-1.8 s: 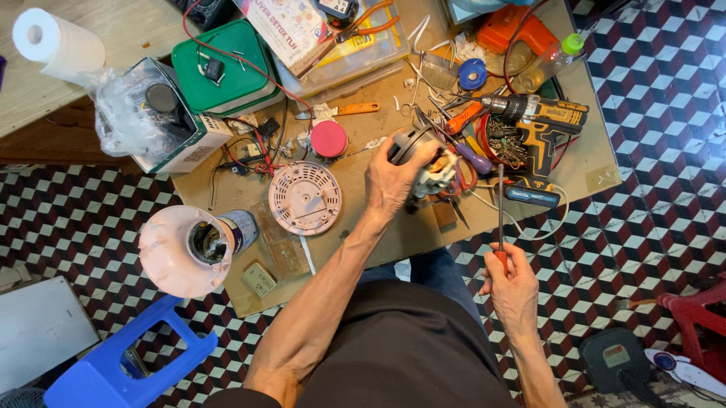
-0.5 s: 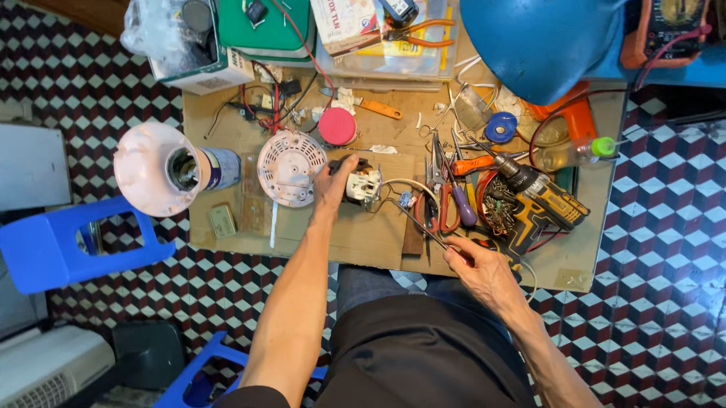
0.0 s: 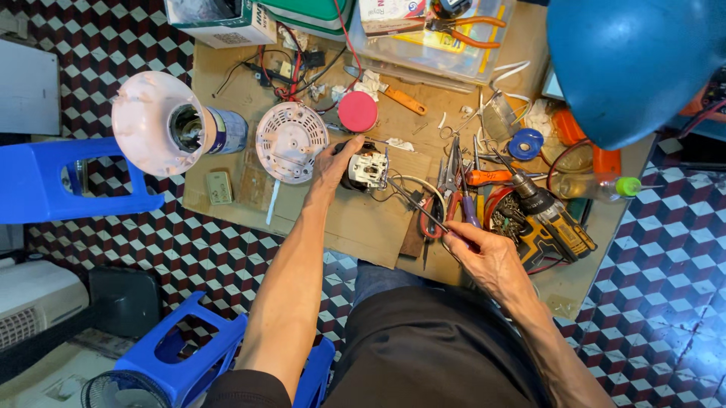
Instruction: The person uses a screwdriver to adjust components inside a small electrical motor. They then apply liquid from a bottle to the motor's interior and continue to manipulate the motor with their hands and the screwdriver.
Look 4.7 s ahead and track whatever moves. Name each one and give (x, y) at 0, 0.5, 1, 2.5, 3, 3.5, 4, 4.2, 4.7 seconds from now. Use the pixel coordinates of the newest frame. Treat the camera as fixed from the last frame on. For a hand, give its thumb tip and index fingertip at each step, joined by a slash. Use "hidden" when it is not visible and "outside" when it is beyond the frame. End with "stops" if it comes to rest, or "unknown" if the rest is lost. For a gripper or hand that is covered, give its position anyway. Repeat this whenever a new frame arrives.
long screwdriver with red handle: (442, 227) (445, 228) (450, 197) (442, 211) (444, 213) (442, 219) (443, 220) (445, 221) (442, 214)
right hand: (448, 239)/(448, 224) (452, 242)/(451, 225) (459, 218)/(460, 207) (458, 232)/(455, 215) (457, 234)/(457, 214) (450, 237)/(456, 229) (451, 236)/(454, 224) (454, 236)/(458, 224) (456, 236)/(454, 217)

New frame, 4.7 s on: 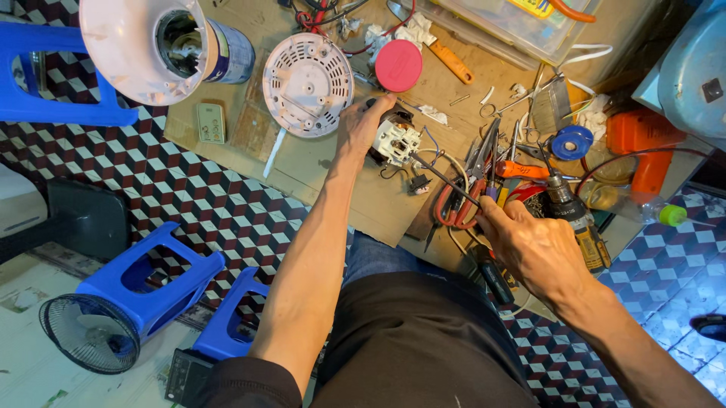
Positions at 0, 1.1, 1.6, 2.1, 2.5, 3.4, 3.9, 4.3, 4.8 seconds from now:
small electric motor with white cord: (392, 138) (392, 139) (390, 139) (395, 137) (394, 133) (386, 117) stops
long screwdriver with red handle: (471, 198) (468, 204) (467, 205) (468, 203) (458, 201) (493, 177) stops
left hand: (390, 96)/(392, 104) (389, 98)/(391, 103) (389, 98)/(389, 98) (389, 96)/(391, 95) (388, 90)/(392, 88) (379, 73)/(390, 86) (381, 79)/(389, 86) stops
right hand: (481, 226)/(483, 204) (476, 226)/(479, 211) (479, 227)/(485, 221) (473, 213)/(484, 213) (463, 205)/(469, 221) (508, 217)/(536, 193) (491, 253)/(515, 230) stops

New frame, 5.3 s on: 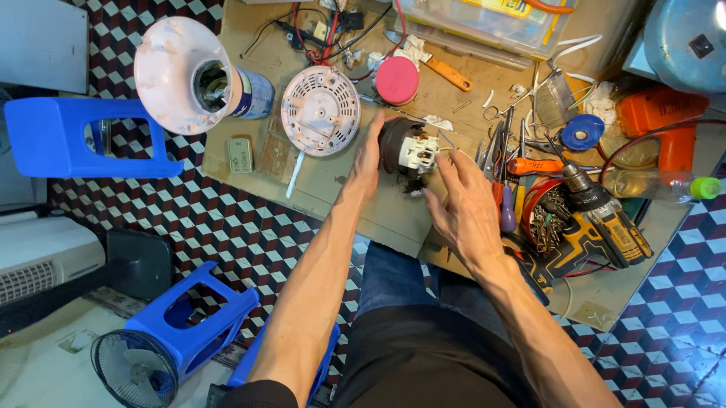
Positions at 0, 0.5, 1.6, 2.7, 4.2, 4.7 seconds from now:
small electric motor with white cord: (407, 148) (413, 149) (429, 147) stops
left hand: (380, 117)/(397, 120) (393, 159)/(390, 143) (404, 157)/(404, 128) (394, 140)/(399, 134) (386, 137)/(396, 136) (411, 143)/(403, 125)
right hand: (432, 199)/(445, 162) (416, 173)/(424, 137) (427, 184)/(454, 148) (428, 182)/(453, 146) (426, 173)/(441, 119) (410, 169)/(447, 140)

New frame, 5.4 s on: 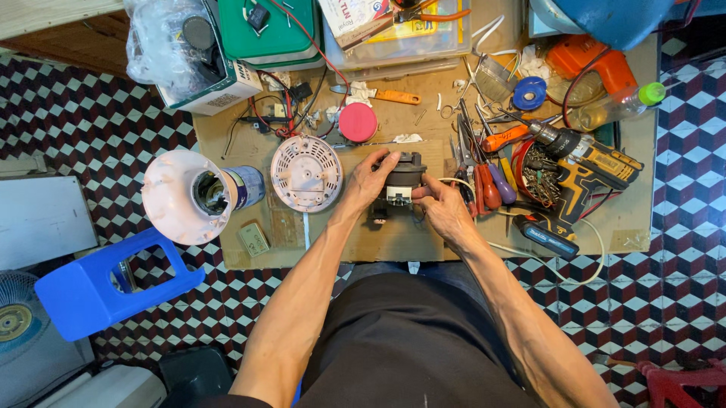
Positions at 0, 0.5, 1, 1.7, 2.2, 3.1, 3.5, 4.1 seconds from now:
left hand: (395, 156)/(385, 151) (411, 179)/(382, 150) (421, 173)/(388, 148) (413, 193)/(383, 155) (413, 195)/(388, 156) (414, 196)/(393, 152) (412, 195)/(381, 154) (411, 195)/(371, 163)
right hand: (423, 198)/(417, 176) (441, 205)/(442, 181) (470, 232)/(470, 214) (509, 216)/(505, 200) (512, 209)/(505, 197) (473, 204)/(486, 170) (463, 194)/(466, 175) (414, 139)/(409, 139)

